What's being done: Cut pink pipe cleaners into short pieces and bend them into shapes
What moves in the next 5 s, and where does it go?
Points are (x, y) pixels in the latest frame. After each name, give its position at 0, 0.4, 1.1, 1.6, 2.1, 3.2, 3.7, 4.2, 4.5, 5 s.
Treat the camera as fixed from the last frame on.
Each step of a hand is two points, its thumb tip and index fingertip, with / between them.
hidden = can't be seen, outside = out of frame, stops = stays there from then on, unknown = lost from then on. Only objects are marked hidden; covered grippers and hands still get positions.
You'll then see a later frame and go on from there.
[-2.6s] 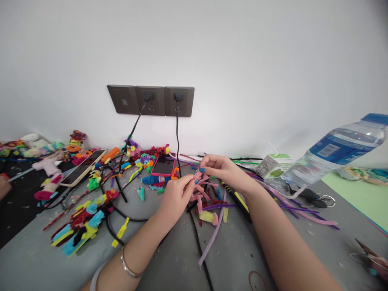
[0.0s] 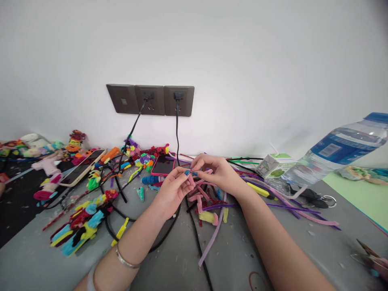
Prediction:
pink pipe cleaner piece: hidden hidden hidden hidden hidden (194, 179) (222, 152) (215, 161) (215, 162) (216, 164)
left hand: (193, 172)/(188, 174) (191, 171)/(186, 171) (196, 177)/(191, 175) (190, 173)/(189, 173) (191, 175)/(190, 175) (190, 171)/(187, 172) (194, 177)/(193, 175) (194, 177)/(193, 171) (193, 178)/(194, 172) (195, 182)/(198, 178)
right hand: (193, 172)/(194, 174) (194, 173)/(191, 175) (196, 170)/(194, 173) (195, 169)/(195, 171) (197, 170)/(198, 173) (204, 176)/(201, 179) (217, 153)/(220, 156) (208, 166)/(214, 166) (209, 167)/(216, 167) (210, 169)/(216, 168)

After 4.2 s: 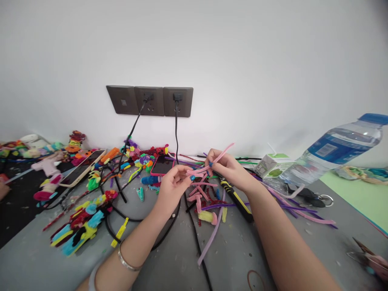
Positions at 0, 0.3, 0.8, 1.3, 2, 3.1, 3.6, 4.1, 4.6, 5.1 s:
short folded pink pipe cleaner: (195, 174) (196, 175) (197, 178) (197, 179) (197, 177) (202, 182) (199, 180) (197, 179) (194, 178) (200, 182)
pink pipe cleaner piece: (214, 161) (214, 162) (215, 164) (215, 166) (216, 167) (209, 167) (204, 169) (200, 172) (196, 175) (203, 174)
left hand: (193, 177)/(192, 171) (193, 178)/(193, 172) (194, 181)/(197, 178) (194, 180)/(195, 179) (192, 178)/(192, 179) (195, 183)/(197, 182) (191, 182)/(191, 182) (185, 187)/(185, 185) (193, 180)/(191, 183) (194, 186)/(194, 187)
right hand: (207, 166)/(213, 166) (208, 167)/(214, 167) (209, 169)/(215, 168) (203, 172)/(208, 174) (207, 173)/(207, 175) (209, 173)/(206, 176) (188, 181)/(192, 186) (183, 186)/(186, 191) (198, 170)/(204, 176) (248, 137)/(250, 142)

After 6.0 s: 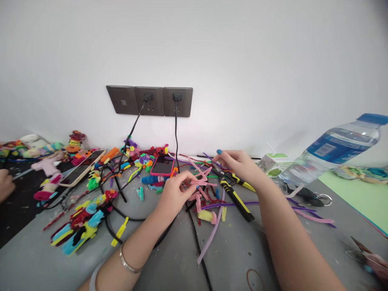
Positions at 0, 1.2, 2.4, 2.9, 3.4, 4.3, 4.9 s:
pink pipe cleaner piece: (204, 174) (208, 170) (206, 171) (208, 171) (206, 173) (191, 174) (200, 178)
left hand: (194, 186)/(197, 185) (192, 177)/(194, 179) (208, 189)/(202, 199) (197, 183)/(201, 189) (194, 177)/(196, 176) (192, 172)/(185, 173) (203, 185)/(195, 182)
right hand: (218, 153)/(214, 164) (196, 178)/(202, 177) (204, 176)/(206, 177) (203, 172)/(206, 173) (200, 176)/(206, 177) (195, 178)/(200, 177) (201, 176)/(204, 177)

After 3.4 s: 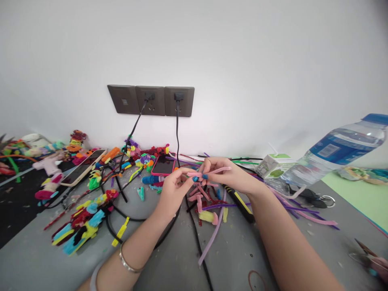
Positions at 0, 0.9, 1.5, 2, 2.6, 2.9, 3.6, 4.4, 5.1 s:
pink pipe cleaner piece: (207, 173) (193, 175) (202, 178) (203, 185) (203, 180) (202, 178) (203, 176) (202, 178) (204, 180)
left hand: (195, 177)/(197, 176) (193, 172)/(187, 173) (205, 185)/(197, 182) (213, 198)/(196, 193) (207, 188)/(204, 192) (201, 185)/(202, 194) (202, 182)/(209, 196) (203, 183)/(208, 191) (205, 185)/(212, 187)
right hand: (201, 176)/(207, 177) (197, 179)/(202, 178) (202, 177)/(206, 177) (203, 185)/(205, 183) (203, 175)/(205, 175) (201, 174)/(206, 174) (203, 174)/(207, 174) (201, 175)/(204, 177) (205, 172)/(208, 176)

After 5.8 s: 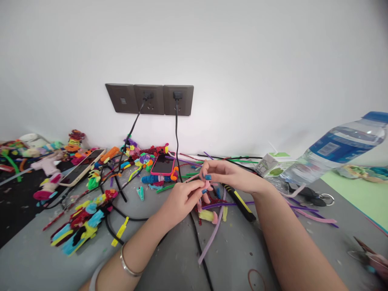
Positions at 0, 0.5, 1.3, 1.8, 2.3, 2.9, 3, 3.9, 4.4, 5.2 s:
pink pipe cleaner piece: (207, 184) (203, 180) (205, 182) (211, 193) (204, 183) (197, 178) (197, 178) (194, 177) (194, 175) (189, 175)
left hand: (205, 189)/(211, 194) (205, 184)/(209, 189) (206, 188)/(211, 192) (206, 195)/(214, 201) (199, 186)/(205, 192) (196, 180)/(198, 188) (195, 180)/(197, 187) (190, 180)/(191, 184) (190, 179)/(192, 182) (193, 179)/(194, 170)
right hand: (205, 176)/(206, 179) (206, 171)/(208, 176) (205, 175)/(206, 178) (211, 189)/(209, 187) (203, 177)/(202, 181) (200, 176)/(199, 177) (200, 176)/(200, 176) (198, 175)/(199, 178) (207, 181)/(201, 181) (198, 177)/(203, 182)

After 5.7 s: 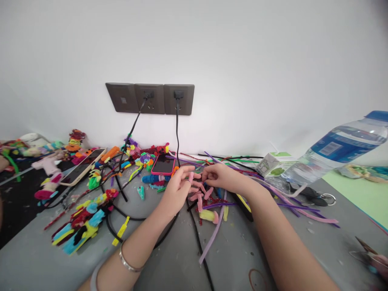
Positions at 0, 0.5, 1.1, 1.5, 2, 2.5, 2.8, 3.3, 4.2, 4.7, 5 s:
pink pipe cleaner piece: (191, 177) (196, 174) (198, 183) (197, 179) (197, 179) (197, 180) (199, 181) (201, 178) hidden hidden hidden
pink pipe cleaner piece: hidden (206, 154) (210, 167) (210, 166) (211, 167) (214, 169) (215, 170) (215, 170) (215, 178) (210, 175) (209, 175)
left hand: (196, 177)/(196, 169) (195, 179)/(194, 174) (203, 183)/(197, 180) (199, 183)/(196, 179) (198, 182)/(198, 179) (199, 182)/(203, 178) (199, 183)/(204, 182) (199, 176)/(197, 177) (209, 187)/(204, 185) (204, 179)/(201, 182) (204, 180)/(200, 184)
right hand: (208, 183)/(205, 183) (210, 164)/(209, 162) (205, 174)/(207, 174) (202, 174)/(207, 174) (202, 173)/(208, 176) (202, 176)/(211, 177) (202, 177)/(212, 179) (208, 175)/(207, 177) (214, 187)/(214, 191) (206, 182)/(207, 182) (205, 179)/(205, 180)

